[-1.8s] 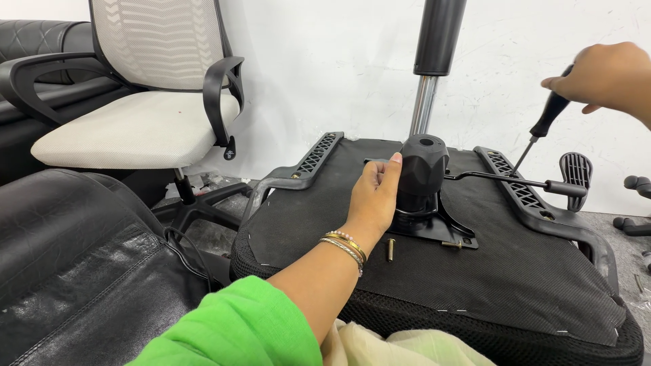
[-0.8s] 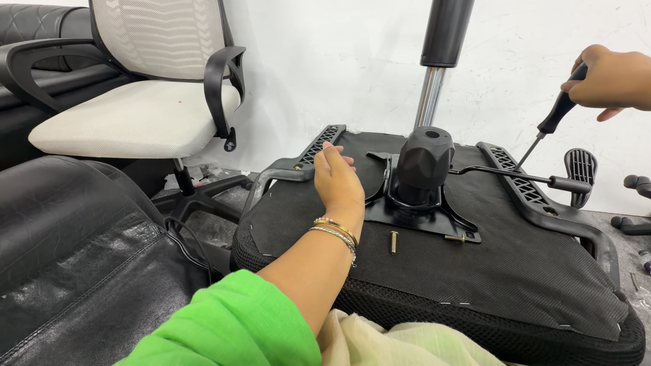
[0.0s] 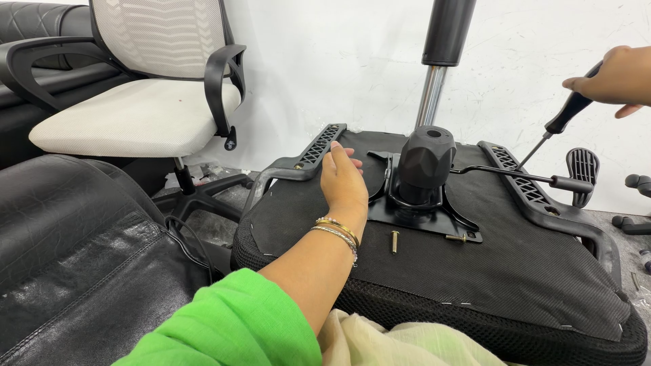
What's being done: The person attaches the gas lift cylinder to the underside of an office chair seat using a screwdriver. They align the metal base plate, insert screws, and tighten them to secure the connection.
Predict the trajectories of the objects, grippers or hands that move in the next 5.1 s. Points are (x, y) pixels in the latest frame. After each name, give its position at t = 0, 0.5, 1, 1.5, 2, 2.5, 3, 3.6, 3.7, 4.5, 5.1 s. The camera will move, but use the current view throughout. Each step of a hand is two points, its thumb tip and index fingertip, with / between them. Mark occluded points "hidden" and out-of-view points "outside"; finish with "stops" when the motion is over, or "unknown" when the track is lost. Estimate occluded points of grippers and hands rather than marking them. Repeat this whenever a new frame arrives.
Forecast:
black-handled screwdriver: (560, 120) (556, 109) (554, 112) (548, 110) (553, 110) (555, 109) (557, 109) (555, 107) (548, 110) (569, 111) (560, 111)
left hand: (334, 144)/(357, 155) (337, 143)/(359, 155) (338, 141)/(360, 154) (339, 142)/(362, 154) (341, 139)/(364, 153) (343, 139)/(365, 153) (343, 139)/(366, 153) (342, 136)/(364, 151) (342, 136)/(364, 150) (346, 138)/(368, 152) (347, 139)/(369, 153)
right hand: (568, 88)/(604, 95) (574, 68)/(583, 69) (571, 72)/(580, 72) (563, 75)/(565, 67) (558, 75)/(567, 74) (560, 73)/(577, 72) (560, 74)/(576, 78) (557, 76)/(575, 79) (552, 79)/(571, 78) (574, 88)/(602, 77) (565, 90)/(589, 71)

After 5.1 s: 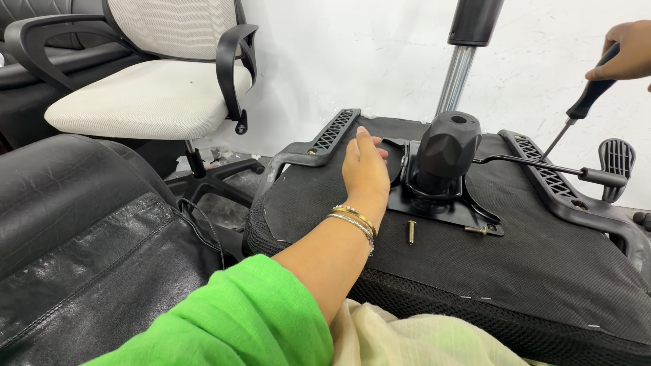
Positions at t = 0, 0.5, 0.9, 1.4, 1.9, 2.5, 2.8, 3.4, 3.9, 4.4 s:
black-handled screwdriver: (582, 106) (599, 110) (595, 111) (588, 107) (585, 106) (584, 106) (583, 106) (589, 108) (608, 118) (636, 132)
left hand: (361, 130)/(383, 145) (361, 130)/(382, 146) (361, 130)/(381, 146) (360, 131)/(381, 146) (361, 129)/(382, 145) (361, 129)/(383, 145) (361, 130)/(383, 145) (361, 130)/(383, 145) (359, 131)/(382, 145) (388, 126)/(393, 141)
right hand: (589, 83)/(616, 64) (593, 86)/(634, 67) (602, 85)/(629, 66) (606, 84)/(611, 66) (602, 82)/(617, 61) (586, 84)/(624, 69) (586, 85)/(622, 70) (595, 84)/(624, 72) unknown

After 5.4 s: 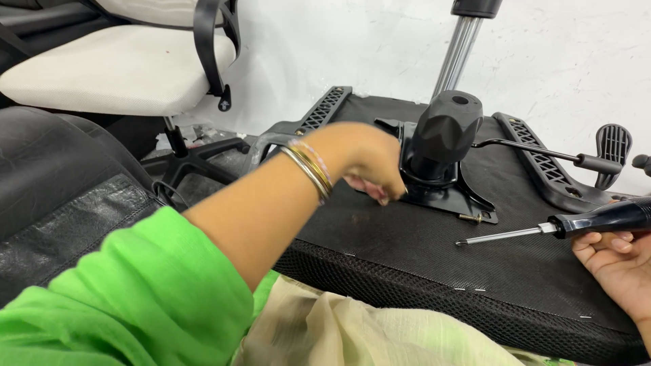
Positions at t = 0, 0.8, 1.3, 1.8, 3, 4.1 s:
black-handled screwdriver: (570, 225) (582, 243) (590, 247) (597, 251) (596, 246) (608, 249)
left hand: (394, 196)/(382, 201) (374, 109)/(371, 103) (371, 113)/(372, 108) (381, 109)/(370, 110) (379, 107)/(378, 103) (381, 108)/(379, 102)
right hand: (633, 222)/(624, 223) outside/(632, 233) outside/(638, 231) outside/(650, 238) outside outside

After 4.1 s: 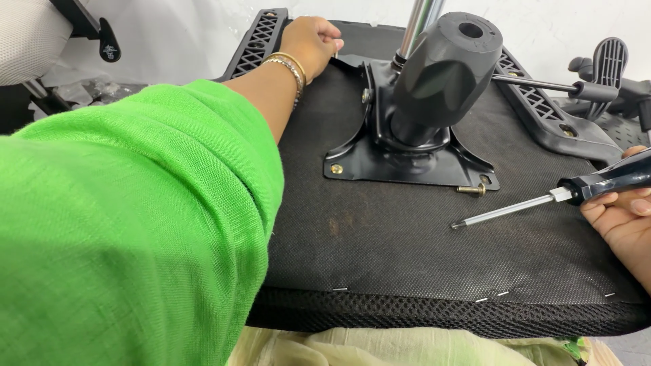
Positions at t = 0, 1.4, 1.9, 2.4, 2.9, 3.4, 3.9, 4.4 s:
black-handled screwdriver: (578, 188) outside outside outside outside outside outside outside
brass screw: (337, 51) (342, 63) (344, 63) stops
left hand: (341, 43)/(338, 35) (335, 71)/(337, 44) (332, 76)/(334, 43) (334, 74)/(335, 44) (335, 75)/(336, 46) (336, 75)/(337, 46) (336, 74)/(337, 47) (336, 72)/(342, 53)
right hand: (650, 177)/(642, 176) outside outside outside outside outside outside outside

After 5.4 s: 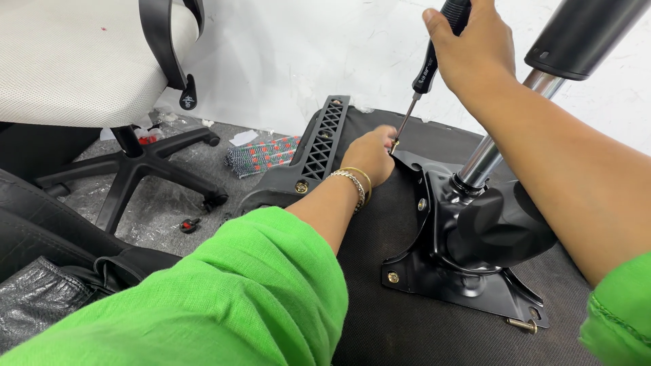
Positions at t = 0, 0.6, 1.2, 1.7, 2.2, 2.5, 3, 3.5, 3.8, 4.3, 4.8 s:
right hand: (435, 14)/(456, 11) (450, 5)/(458, 6) (458, 8)/(455, 19) (450, 2)/(457, 12) outside/(458, 30) outside/(460, 29) outside/(462, 29) (463, 11)/(464, 22) (462, 0)/(470, 22) (456, 2)/(465, 25) (459, 16)/(459, 29)

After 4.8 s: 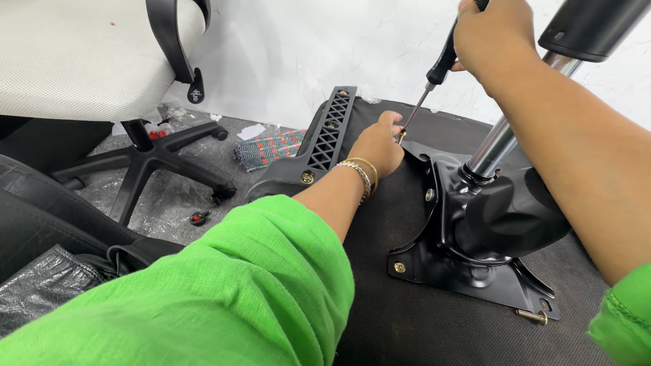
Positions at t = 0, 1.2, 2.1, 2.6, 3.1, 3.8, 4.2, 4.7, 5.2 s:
black-handled screwdriver: (440, 69) (441, 68) (437, 67) (437, 65) (437, 66) (437, 68) (438, 33) (398, 59) (403, 60)
left hand: (391, 149)/(398, 118) (392, 146)/(398, 118) (389, 148)/(396, 118) (390, 149)/(396, 119) (387, 148)/(393, 118) (421, 101)/(409, 74) (451, 30)/(435, 16) (409, 14)/(398, 1) outside/(410, 24)
right hand: (466, 5)/(467, 18) outside/(467, 28) outside/(460, 23) outside/(463, 20) (458, 0)/(468, 5) (444, 2)/(461, 18) (447, 19)/outside (532, 187)/(519, 181) (524, 207)/(515, 199)

